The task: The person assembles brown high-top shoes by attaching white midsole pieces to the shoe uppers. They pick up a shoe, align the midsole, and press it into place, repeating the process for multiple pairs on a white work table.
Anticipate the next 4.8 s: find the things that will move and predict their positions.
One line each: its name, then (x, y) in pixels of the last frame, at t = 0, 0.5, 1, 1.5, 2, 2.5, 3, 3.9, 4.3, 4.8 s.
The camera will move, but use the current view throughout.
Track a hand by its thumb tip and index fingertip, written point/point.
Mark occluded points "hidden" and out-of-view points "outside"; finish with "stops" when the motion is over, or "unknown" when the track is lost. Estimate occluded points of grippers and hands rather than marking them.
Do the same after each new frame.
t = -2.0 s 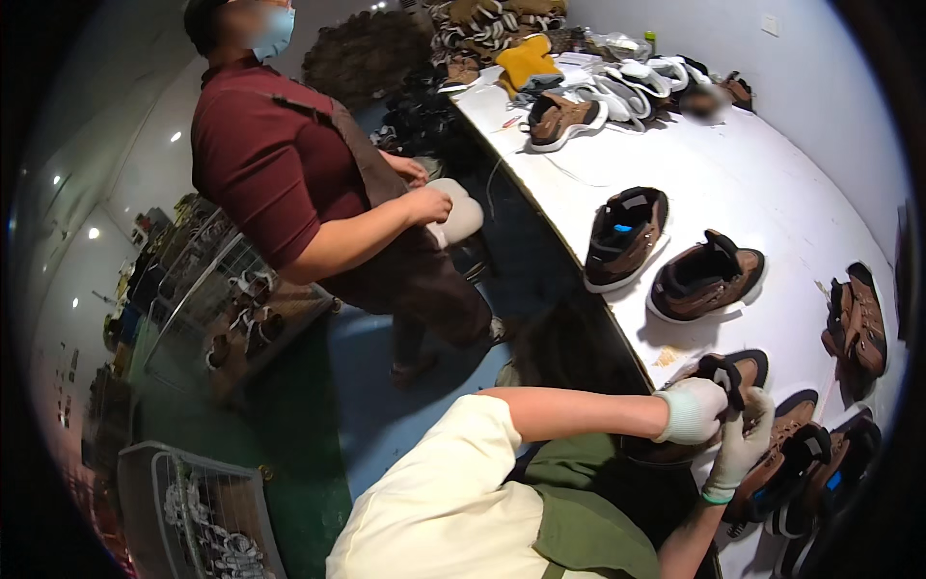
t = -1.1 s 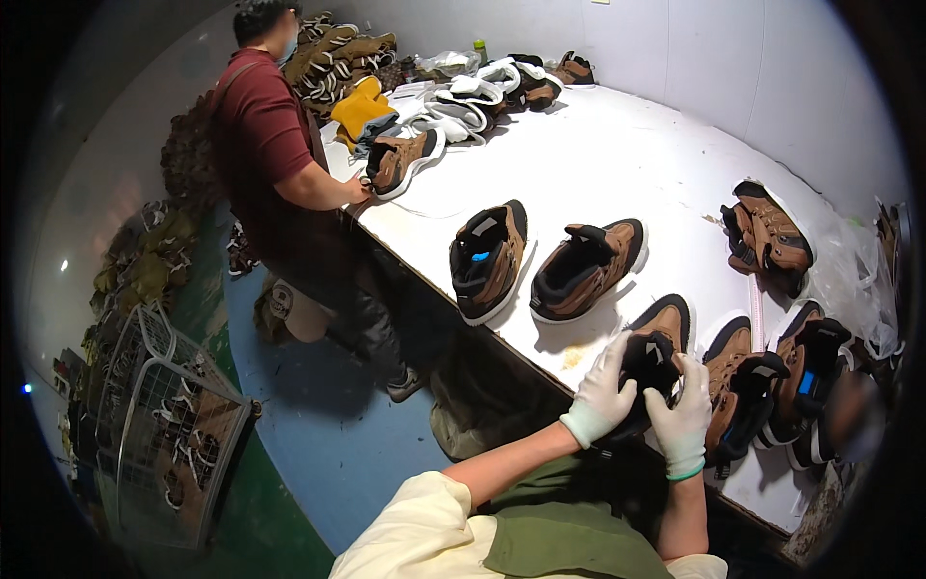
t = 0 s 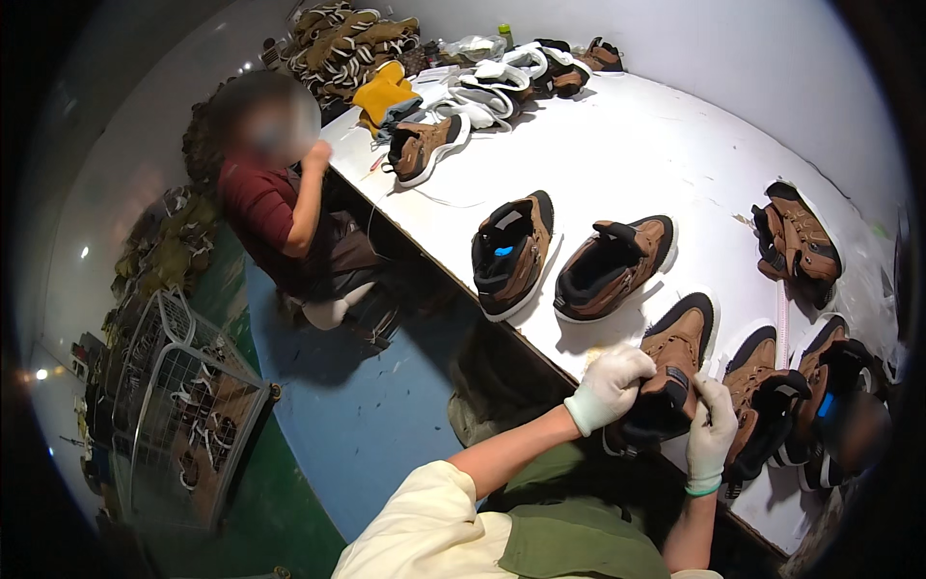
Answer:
brown high-top shoe: (667, 372) (676, 371) (675, 373) (671, 386) (664, 402) (681, 396) (683, 391) (700, 399) (689, 392) (673, 387)
small metal thread snips: hidden hidden hidden hidden (758, 439) (783, 438) (790, 424) hidden hidden hidden
left hand: (633, 378)/(649, 373) (645, 387)/(660, 374) (644, 387)/(661, 379) (637, 396)/(640, 361) (630, 397)/(641, 384) (638, 387)/(656, 370) (634, 368)/(659, 357) (632, 344)/(628, 296) (630, 345)/(641, 342) (626, 325)/(636, 326)
right hand: (703, 402)/(700, 382) (684, 410)/(697, 383) (699, 427)/(692, 392) (715, 434)/(715, 394) (737, 422)/(741, 410) (763, 419)/(767, 408) (769, 412)/(773, 395) (776, 424)/(774, 403) (777, 405)/(776, 389) (754, 392)/(756, 380)

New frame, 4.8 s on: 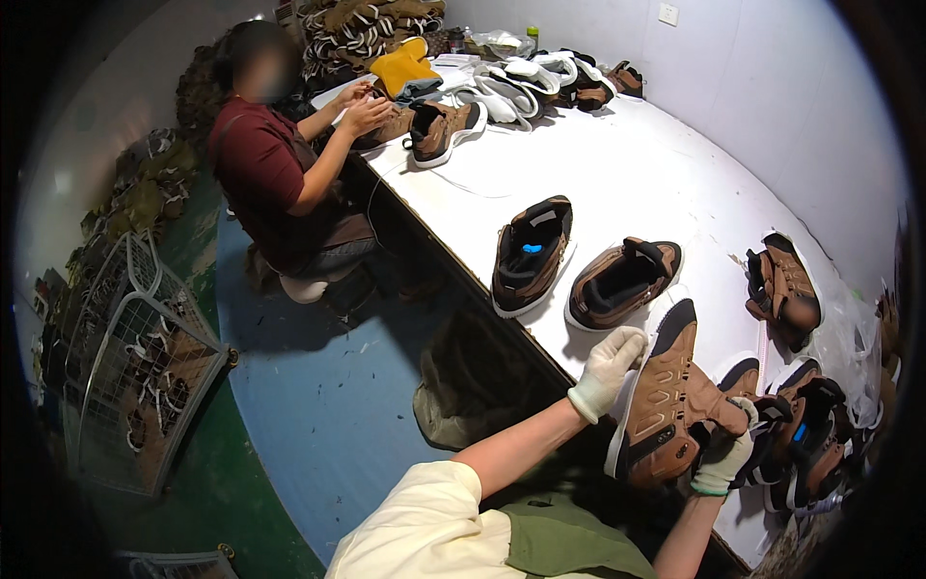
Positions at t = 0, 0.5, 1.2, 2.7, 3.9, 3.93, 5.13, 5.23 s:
brown high-top shoe: (668, 401) (667, 392) (664, 396) (646, 410) (666, 393) (668, 392) (683, 393) (684, 391)
small metal thread snips: hidden hidden (729, 372) (664, 319) (709, 413) (709, 415) (724, 422) (727, 412)
left hand: (638, 338)/(647, 340) (637, 326)/(643, 329) (645, 327)/(648, 331) (655, 332)/(659, 334) (666, 414)/(656, 351) (662, 411)/(654, 352) (660, 381)/(667, 366) (661, 394)/(664, 364)
right hand: (736, 415)/(738, 404) (733, 410)/(743, 384) (723, 384)/(722, 367) (668, 358)/(673, 354) (693, 429)/(697, 421) (694, 432)/(698, 424) (709, 409)/(702, 417) (712, 401)/(704, 410)

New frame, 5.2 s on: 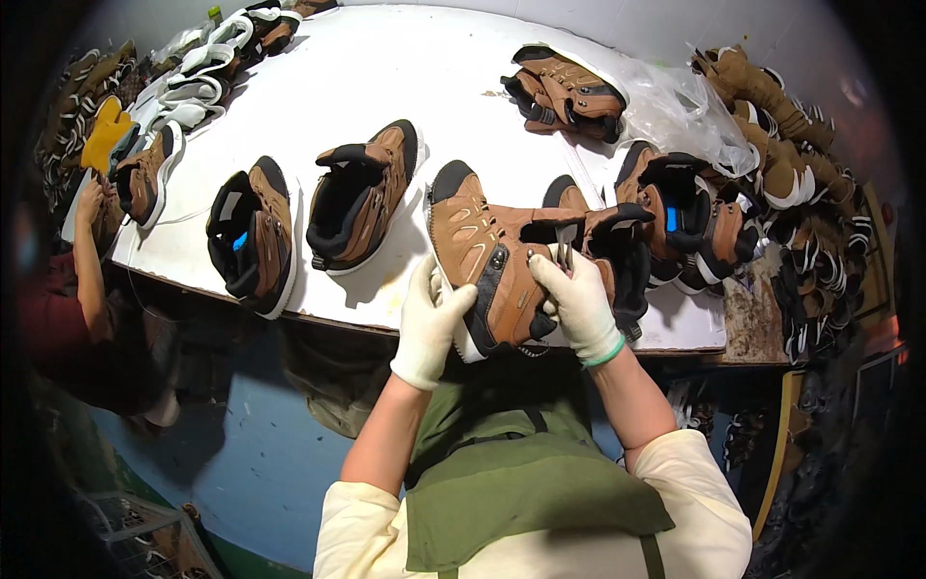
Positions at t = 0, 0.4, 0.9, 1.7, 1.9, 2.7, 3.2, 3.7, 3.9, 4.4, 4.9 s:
brown high-top shoe: (495, 265) (485, 245) (501, 219) (490, 202) (455, 212) (444, 226) (426, 221) (433, 256) stops
small metal thread snips: (563, 256) (602, 211) hidden hidden hidden hidden (555, 256) (520, 269) (517, 266) (513, 296) (532, 349)
left hand: (468, 286)/(455, 250) (423, 240)/(444, 220) (442, 220)/(468, 205) (393, 232)/(450, 202) (373, 259)/(420, 220) (372, 288)/(401, 239) (362, 312)/(386, 256) (369, 318)/(399, 276) (375, 318)/(401, 278) (375, 319)/(401, 287) (379, 317)/(405, 291)
right hand: (534, 257)/(533, 269) (570, 210)/(548, 199) (546, 231)/(535, 206) (504, 144)/(502, 144) (428, 163)/(455, 164) (409, 165)/(417, 160) (520, 251)/(508, 259) (482, 267)/(486, 281) (486, 264)/(487, 281) (482, 295)/(484, 309) (486, 337)/(485, 340)

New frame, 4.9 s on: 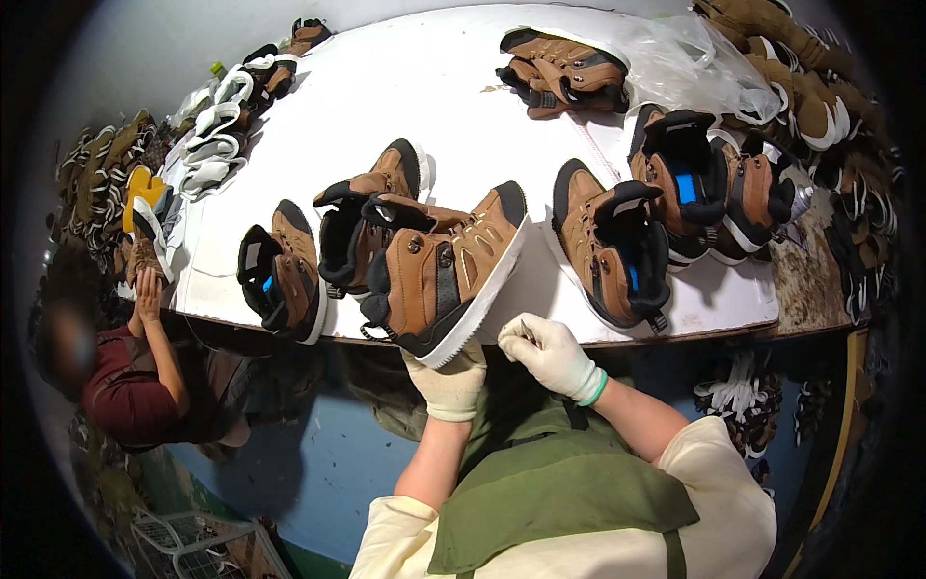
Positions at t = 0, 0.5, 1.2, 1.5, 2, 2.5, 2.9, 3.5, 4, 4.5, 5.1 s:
brown high-top shoe: (446, 272) (447, 273) (492, 258) stops
brown high-top shoe: (366, 207) (366, 207) (366, 207) (366, 207) (366, 223) (365, 219) (368, 215) (340, 193) (281, 145) (271, 136) (288, 152)
small metal thread snips: (552, 349) (576, 388) (579, 378) (580, 374) (583, 365) (584, 358) hidden hidden hidden hidden hidden
left hand: (400, 332)/(423, 305) (401, 334)/(420, 303) (468, 330)/(488, 327) (428, 333)/(413, 315) (346, 271)/(331, 255) (343, 273)/(342, 256) (341, 273)/(344, 255) (314, 241)/(321, 225) (254, 195)/(267, 182) (250, 189)/(262, 174) (267, 201)/(278, 188)
right hand: (502, 342)/(503, 344) (561, 392)/(558, 375) (539, 282)/(545, 270) (558, 314)/(568, 275) (548, 356)/(546, 340) (555, 359)/(550, 354) (556, 345)/(555, 340) (563, 334)/(568, 336) stops

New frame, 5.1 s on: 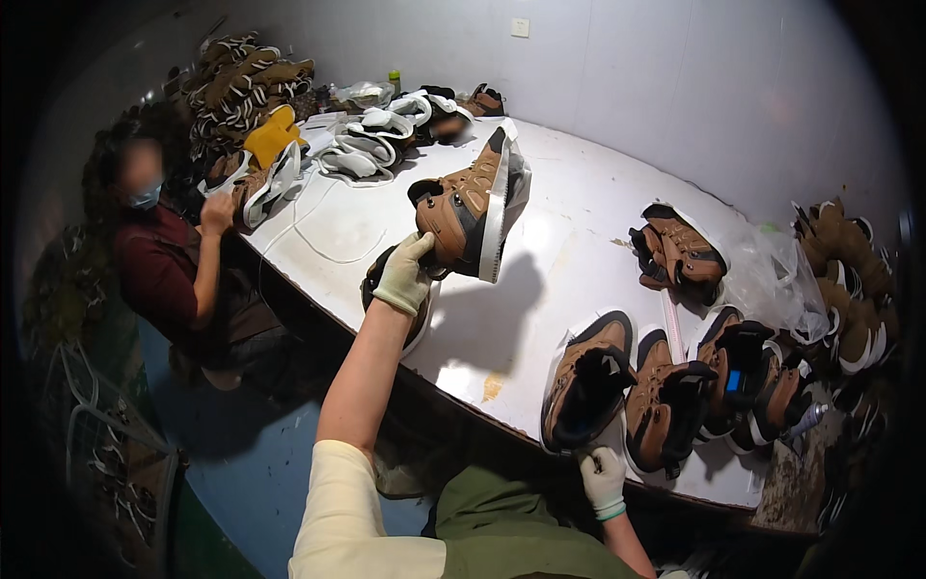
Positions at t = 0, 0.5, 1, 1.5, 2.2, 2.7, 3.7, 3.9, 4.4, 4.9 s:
brown high-top shoe: (470, 207) (492, 239) (492, 224) (511, 275) (512, 289) stops
brown high-top shoe with blue insole sticker: (379, 282) (379, 282) (379, 282) (379, 282) (379, 282) (379, 282) (355, 298) (343, 300) (294, 313) (278, 317)
small metal thread snips: hidden hidden hidden hidden hidden hidden (435, 273) (422, 275) (426, 313) hidden
left hand: (428, 231)/(440, 227) (446, 261)/(454, 252) (463, 256)/(469, 247) (493, 283)/(488, 268) (390, 357)/(357, 332) (411, 358)/(389, 352) (387, 334)/(389, 325) (373, 333)/(372, 324) (333, 328)/(332, 326) (294, 315)/(295, 316)
right hand: (585, 457)/(591, 463) (585, 458)/(589, 464) (585, 458)/(590, 462) (586, 460)/(591, 464) (587, 461)/(590, 463) (449, 411)/(446, 384) (398, 291)/(401, 272) (388, 292)/(390, 272) (394, 327)/(396, 311) (480, 422)/(482, 414)

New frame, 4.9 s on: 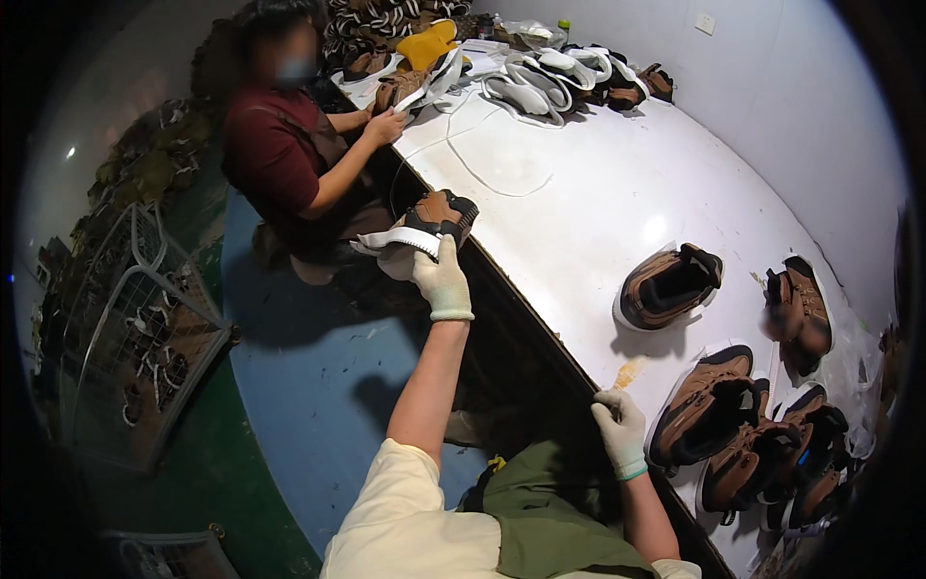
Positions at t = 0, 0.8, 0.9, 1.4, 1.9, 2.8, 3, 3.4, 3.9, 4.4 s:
brown high-top shoe: (668, 288) (668, 288) (668, 288) (668, 288) (668, 288) (668, 288) (668, 288) (668, 288) (668, 288) (668, 256)
brown high-top shoe with blue insole sticker: (427, 232) (428, 231) (429, 230) (442, 231) (443, 231) (445, 237) (466, 199) (616, 197) (647, 247) (647, 247)
left hand: (444, 234)/(440, 235) (444, 234)/(437, 230) (442, 235)/(437, 230) (427, 239)/(428, 236) (413, 236)/(426, 236) (398, 241)/(410, 235) (380, 241)/(391, 218) (529, 219)/(551, 207) (571, 267)/(557, 238) (637, 279)/(630, 254)
right hand: (593, 408)/(598, 399) (598, 416)/(600, 410) (597, 416)/(599, 410) (597, 416)/(599, 410) (596, 416)/(599, 410) (592, 416)/(595, 409) (583, 418)/(586, 409) (580, 418)/(583, 410) (575, 439)/(577, 433) (655, 497)/(663, 488)

